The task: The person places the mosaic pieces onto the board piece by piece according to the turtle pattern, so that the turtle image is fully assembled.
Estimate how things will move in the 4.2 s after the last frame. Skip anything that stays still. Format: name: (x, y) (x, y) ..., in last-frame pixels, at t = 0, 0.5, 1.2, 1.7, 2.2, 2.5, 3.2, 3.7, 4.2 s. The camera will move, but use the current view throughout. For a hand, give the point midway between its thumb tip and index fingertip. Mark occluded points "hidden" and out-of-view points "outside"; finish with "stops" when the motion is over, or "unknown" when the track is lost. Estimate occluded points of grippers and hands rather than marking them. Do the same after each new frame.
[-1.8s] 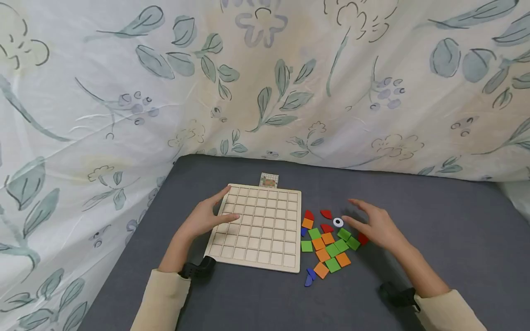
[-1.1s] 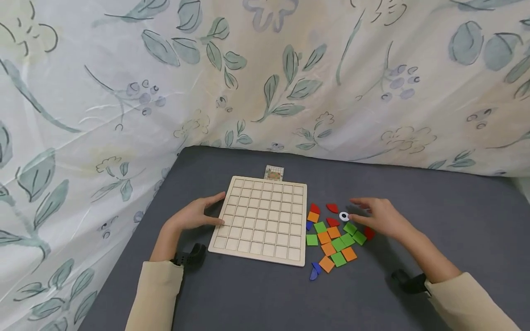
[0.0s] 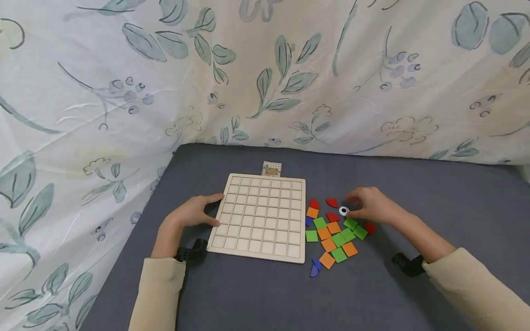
round white eye piece: (344, 211) (344, 211) (349, 210) (356, 208) (335, 203) (311, 197) (250, 192) (234, 190) (232, 187)
right hand: (348, 210) (346, 214) (350, 213) (356, 210) (336, 206) (311, 200) (249, 194) (233, 192) (230, 189)

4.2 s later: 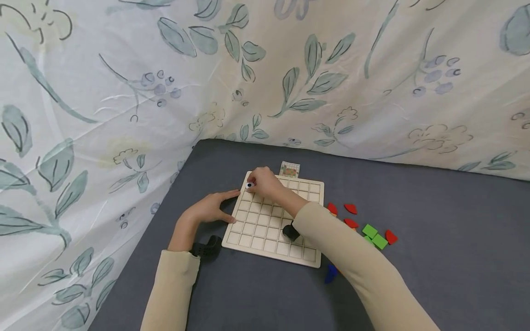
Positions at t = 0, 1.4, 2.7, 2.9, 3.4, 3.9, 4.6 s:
right hand: (248, 187) (265, 197) (344, 218) (359, 221) (373, 229) stops

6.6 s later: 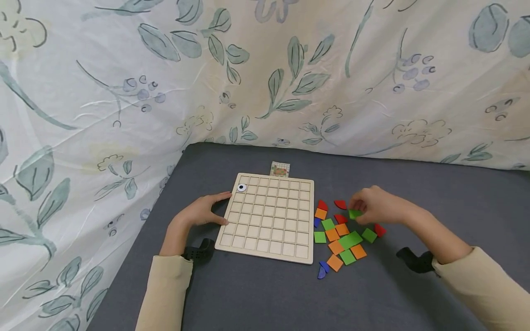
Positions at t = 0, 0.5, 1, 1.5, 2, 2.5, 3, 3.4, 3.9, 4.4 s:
green square tile: (355, 213) (315, 202) (279, 197) (251, 194) (239, 194) stops
right hand: (355, 217) (314, 205) (278, 199) (250, 196) (238, 197) (237, 198) (235, 198) (236, 205) (257, 213) (305, 206)

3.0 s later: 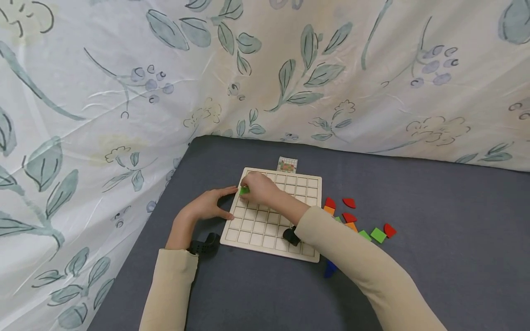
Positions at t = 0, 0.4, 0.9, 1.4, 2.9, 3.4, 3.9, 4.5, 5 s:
right hand: (242, 194) (243, 200) (265, 209) (314, 204) (333, 203) (331, 204) (330, 203) (336, 203) (333, 195)

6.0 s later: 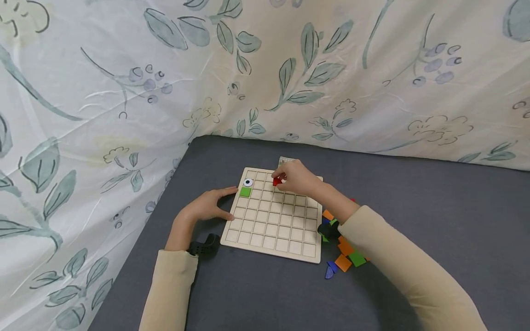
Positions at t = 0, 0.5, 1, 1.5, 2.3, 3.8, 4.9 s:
red quarter-circle tile: (277, 181) (260, 185) stops
right hand: (276, 183) (259, 186) (255, 186) (255, 185) (256, 185) (302, 209) (380, 233)

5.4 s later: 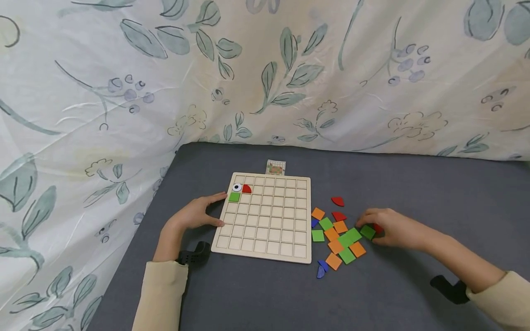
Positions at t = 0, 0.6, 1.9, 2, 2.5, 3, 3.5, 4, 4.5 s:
green square tile: (368, 232) (368, 233) (375, 221) (370, 220) (323, 212) (288, 206) (254, 200) (244, 198) (243, 198)
right hand: (366, 237) (368, 238) (373, 226) (367, 225) (322, 216) (286, 209) (253, 202) (242, 200) (241, 201)

